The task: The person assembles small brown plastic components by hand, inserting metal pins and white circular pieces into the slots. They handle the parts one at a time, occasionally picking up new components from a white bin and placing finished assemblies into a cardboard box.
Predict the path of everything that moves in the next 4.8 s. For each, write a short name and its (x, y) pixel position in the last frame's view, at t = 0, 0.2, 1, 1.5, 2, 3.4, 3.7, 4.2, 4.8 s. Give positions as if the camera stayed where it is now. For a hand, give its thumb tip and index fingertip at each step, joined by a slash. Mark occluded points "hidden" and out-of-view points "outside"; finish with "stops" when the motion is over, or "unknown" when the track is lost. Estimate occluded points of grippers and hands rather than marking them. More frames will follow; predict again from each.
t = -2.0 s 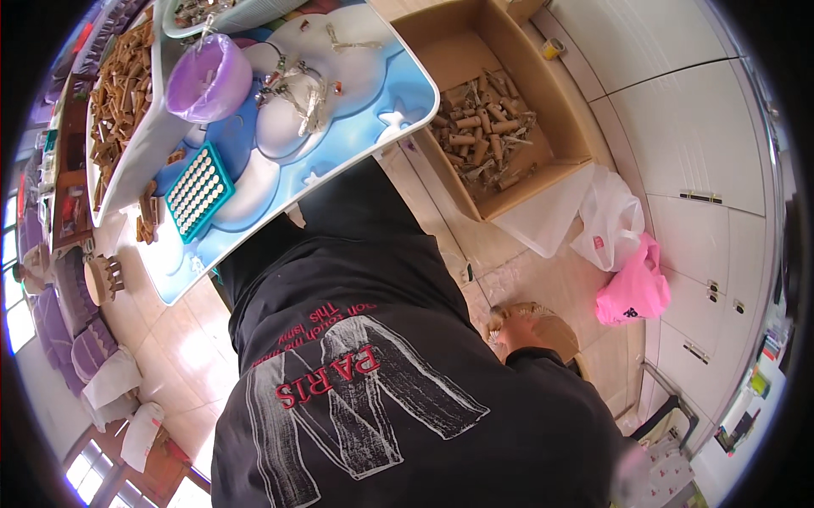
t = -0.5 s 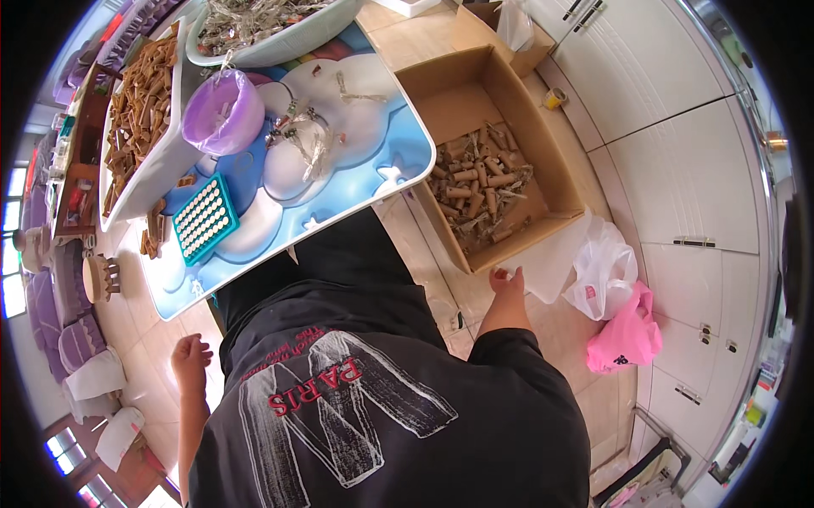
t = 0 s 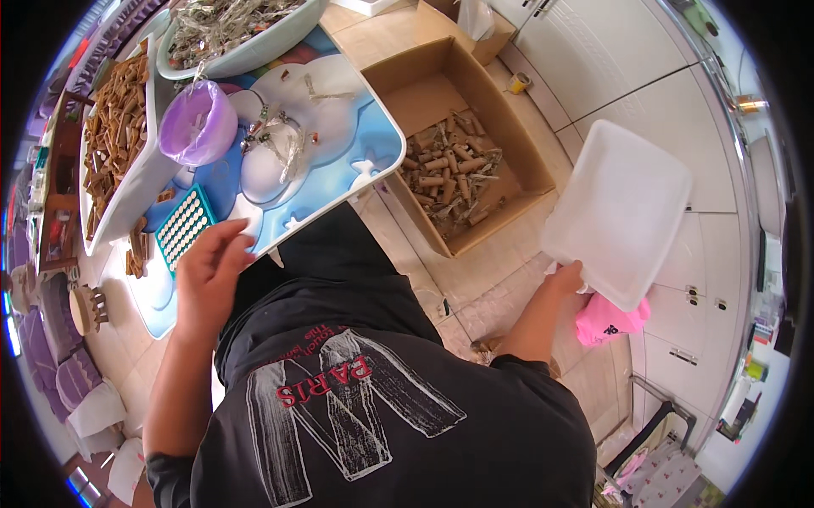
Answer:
translucent white plastic tub: (618, 210) (662, 180) (107, 102) hidden hidden (456, 163) (433, 158) (421, 164) (250, 219)
open cardboard box of finished assemblies: (458, 152) (458, 152) (458, 152) (482, 150) (554, 245) (507, 261) stops
left hand: (237, 244)/(243, 225) (326, 222)/(318, 178) (70, 181)/(91, 140) unknown
right hand: (577, 257)/(573, 259) (600, 250)/(597, 245) (508, 188)/(552, 191) (516, 232)/(514, 223) (525, 290)/(520, 285) (464, 288)/(462, 290) (479, 309)/(490, 304) (477, 227)/(480, 226) (468, 164)/(477, 147)

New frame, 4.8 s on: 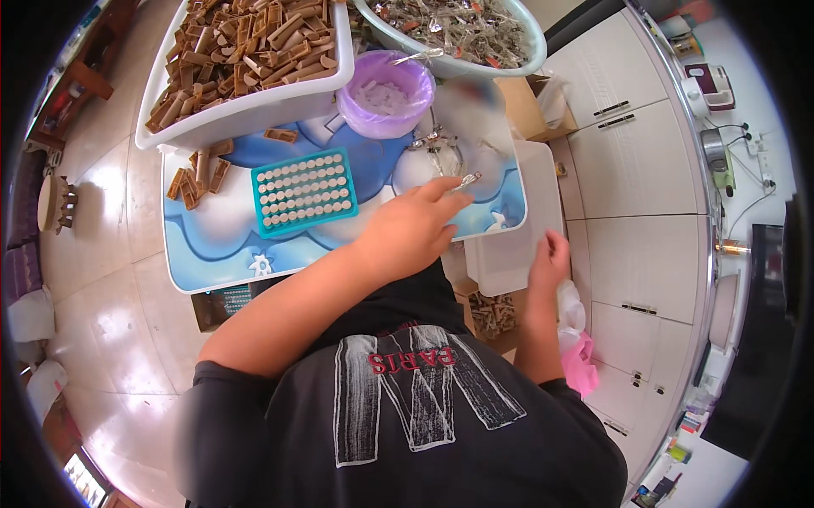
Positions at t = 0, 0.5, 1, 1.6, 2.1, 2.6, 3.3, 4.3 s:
teal tray of button batteries: (303, 192) (303, 192) (308, 190) (324, 191) stops
bundled silver wire with small circuit board: hidden (538, 175) (437, 238) (387, 225) (348, 281) (352, 265) (347, 271) (346, 270)
left hand: (447, 228)/(460, 200) (383, 253)/(395, 227) (249, 194)/(235, 172) (274, 201)/(269, 179) (354, 252)/(365, 253) (349, 258)/(352, 256) (351, 260)/(352, 251) (340, 277)/(344, 270)
right hand: (538, 239)/(548, 230) (528, 171)/(532, 162) (464, 191)/(446, 193) (414, 195)/(402, 198) (373, 239)/(369, 232) (370, 247)/(370, 240) (363, 251)/(366, 245) (358, 270)/(358, 258)

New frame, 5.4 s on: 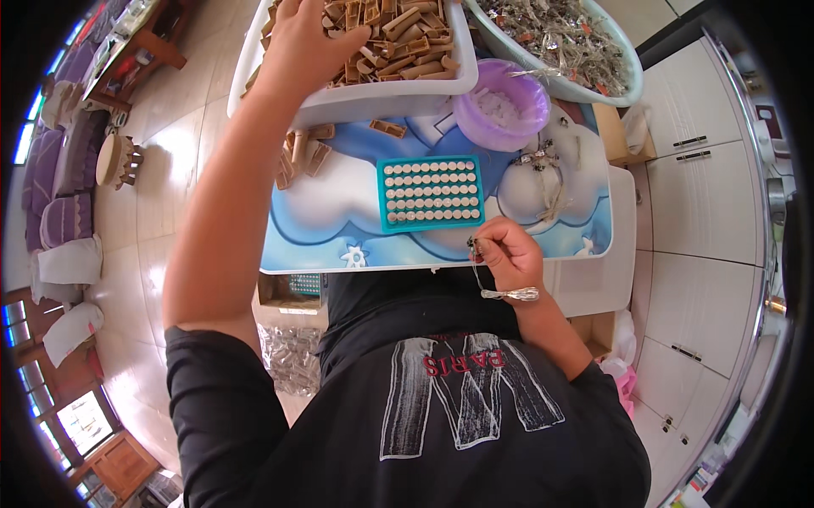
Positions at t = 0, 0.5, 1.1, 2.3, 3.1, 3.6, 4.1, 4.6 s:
bundled silver wire with small circuit board: (490, 282) (479, 284) (479, 283) (480, 281) (479, 280) (478, 281) (449, 308) (447, 301)
handful of brown plastic shells: hidden hidden (352, 32) (303, 175) (323, 188) stops
brown half-cork plastic shell: hidden hidden hidden hidden hidden hidden (394, 267) (415, 246)
left hand: (364, 32)/outside (394, 9)/outside (388, 22)/outside (319, 187)/(309, 142) (338, 202)/(344, 177) (355, 235)/(350, 215) (378, 270)/(385, 251) (413, 249)/(415, 236)
right hand: (478, 243)/(477, 244) (472, 249)/(472, 247) (473, 248)/(472, 246) (474, 243)/(474, 243) (477, 240)/(476, 243) (476, 241)/(476, 242) (438, 267)/(439, 262) (437, 262)/(434, 261)

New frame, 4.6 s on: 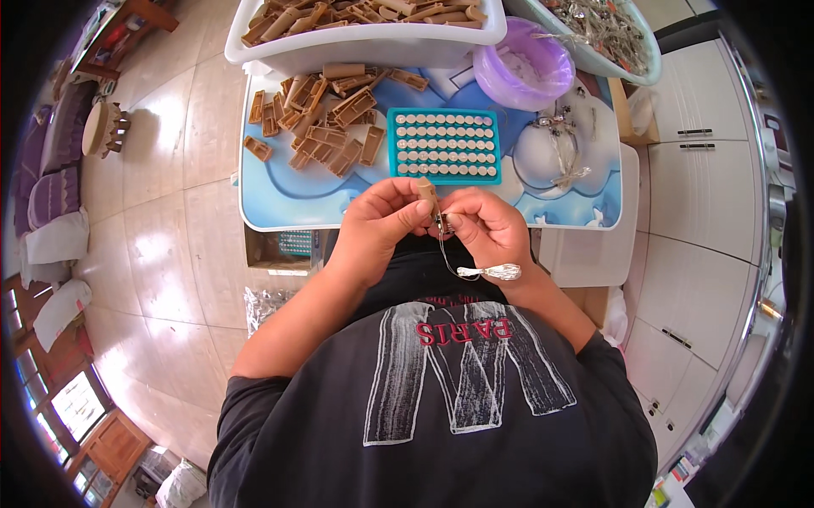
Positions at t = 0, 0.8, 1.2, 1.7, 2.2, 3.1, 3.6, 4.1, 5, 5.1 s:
bundled silver wire with small circuit board: (460, 262) (474, 231) (464, 227) (463, 227) (461, 227) hidden hidden (440, 232) (433, 243) (440, 243)
brown half-cork plastic shell: (427, 201) (444, 194) (444, 188) (443, 188) (440, 191) (431, 169) (429, 172) (428, 191) (425, 206) (428, 205)
left hand: (425, 204)/(427, 190) (435, 186)/(447, 165) (430, 180)/(445, 158) (430, 179)/(445, 156) (435, 181)/(449, 162) (419, 152)/(425, 144) (416, 153)/(422, 146) (417, 176)/(427, 166) (419, 192)/(427, 178) (419, 193)/(427, 178)
right hand: (451, 218)/(447, 218) (472, 184)/(474, 178) (462, 179)/(464, 171) (460, 177)/(462, 170) (457, 178)/(464, 170) (440, 206)/(458, 192) (440, 207)/(442, 189) (447, 209)/(448, 192) (479, 179)/(484, 163) (493, 172)/(496, 157)

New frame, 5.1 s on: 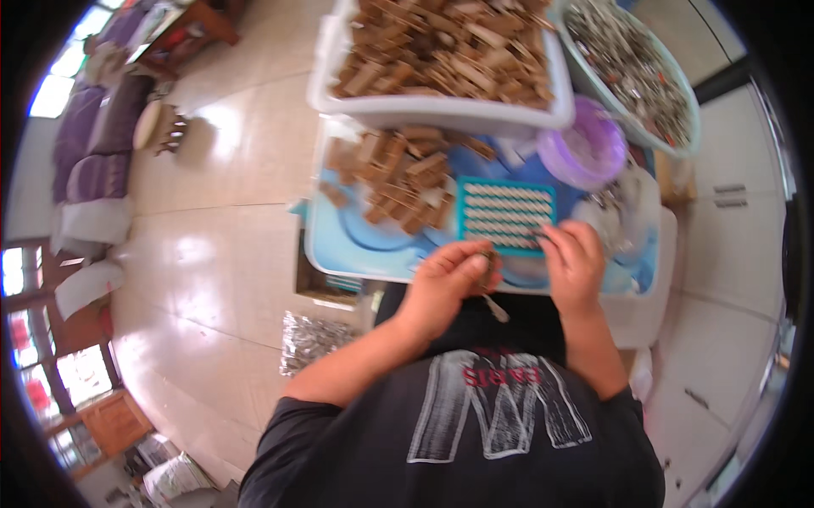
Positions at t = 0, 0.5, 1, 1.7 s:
small button battery: hidden (543, 243) (540, 242) (507, 258)
left hand: (481, 258)/(488, 243) (495, 255)/(503, 242) stops
right hand: (546, 244)/(551, 231) (551, 246)/(556, 235) (547, 248)/(555, 246) (512, 261)/(522, 253)

